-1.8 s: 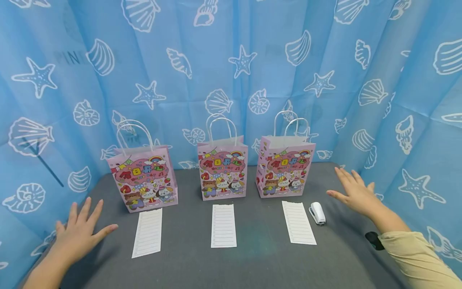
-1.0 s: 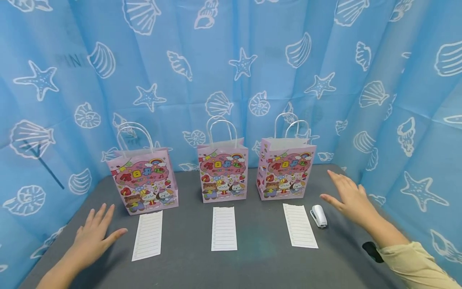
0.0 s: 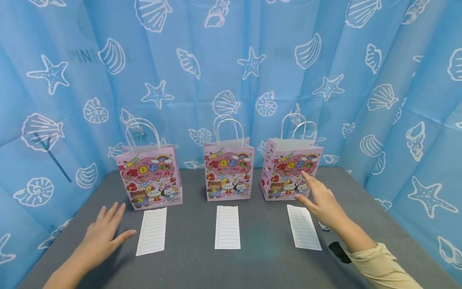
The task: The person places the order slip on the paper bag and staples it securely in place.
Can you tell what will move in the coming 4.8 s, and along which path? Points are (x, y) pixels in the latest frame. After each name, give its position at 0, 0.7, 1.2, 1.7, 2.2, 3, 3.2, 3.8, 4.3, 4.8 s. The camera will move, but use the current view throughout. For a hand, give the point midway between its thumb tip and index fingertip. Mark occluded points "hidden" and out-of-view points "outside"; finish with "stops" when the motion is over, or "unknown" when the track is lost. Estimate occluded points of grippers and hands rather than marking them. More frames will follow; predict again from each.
left hand: (136, 217) (141, 222) (143, 224) (143, 226) (143, 226) (143, 226) (143, 227) (145, 228) stops
right hand: (303, 183) (282, 187) (269, 190) (257, 197) (247, 200) (223, 207) (216, 208) (198, 215) (184, 218) (173, 219)

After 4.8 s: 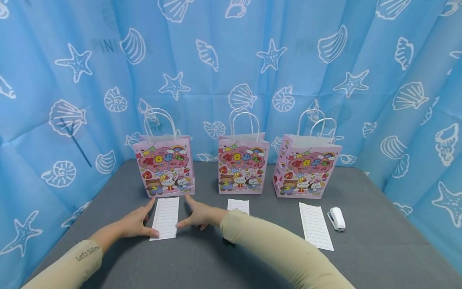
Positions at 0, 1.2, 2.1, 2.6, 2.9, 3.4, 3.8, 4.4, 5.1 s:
white lined order slip: (165, 218) (165, 218) (166, 210) (169, 203) (170, 197) (170, 188) (169, 177) (167, 166) (167, 162)
right hand: (185, 209) (179, 216) (183, 206) (184, 193) (185, 187) (184, 177) (183, 168) (180, 157) (183, 141)

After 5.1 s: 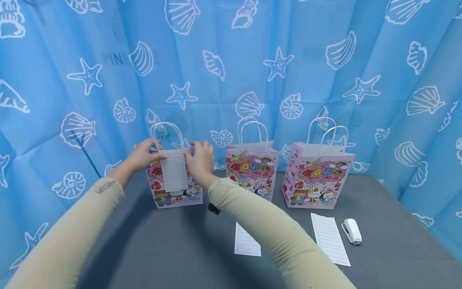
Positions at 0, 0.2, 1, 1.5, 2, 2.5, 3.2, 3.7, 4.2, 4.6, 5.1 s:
right hand: (191, 149) (191, 147) (191, 151) (202, 147) (231, 145) (260, 142) (296, 147) (315, 152) (331, 162) (344, 174) (351, 189)

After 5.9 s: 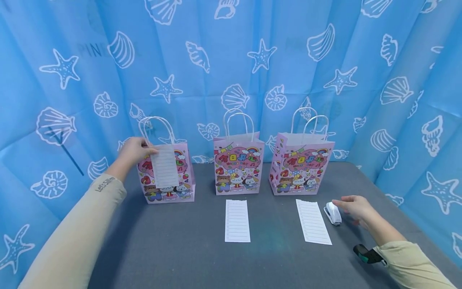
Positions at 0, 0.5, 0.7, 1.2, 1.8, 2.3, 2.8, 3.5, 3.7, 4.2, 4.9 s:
small white stapler: (333, 213) (332, 212) (330, 212) (330, 210) (327, 202) (322, 195) (317, 185) (302, 174) (297, 170) (280, 164) (260, 158)

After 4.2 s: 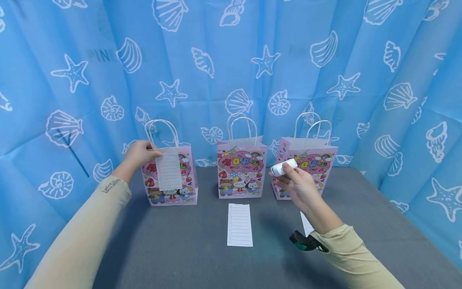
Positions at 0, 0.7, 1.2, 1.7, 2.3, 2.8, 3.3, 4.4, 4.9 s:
small white stapler: (284, 167) (263, 161) (248, 155) (234, 153) (213, 148) (202, 146) (193, 145) (166, 142) (164, 147)
right hand: (287, 163) (265, 159) (250, 154) (235, 151) (214, 146) (202, 146) (193, 146) (165, 143) (165, 150)

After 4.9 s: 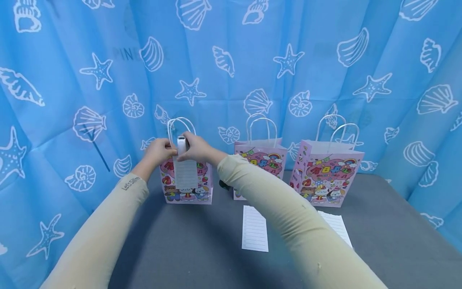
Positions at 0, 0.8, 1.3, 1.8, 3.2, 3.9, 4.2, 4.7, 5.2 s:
small white stapler: (182, 145) (182, 145) (182, 147) (193, 124) (299, 132) (331, 143) (342, 146) (359, 155) (369, 164)
left hand: (179, 151) (181, 151) (180, 152) (180, 150) (172, 166) (180, 181) (184, 185) (189, 191) (195, 196)
right hand: (183, 149) (183, 149) (184, 149) (193, 127) (297, 128) (327, 138) (340, 142) (356, 149) (370, 158)

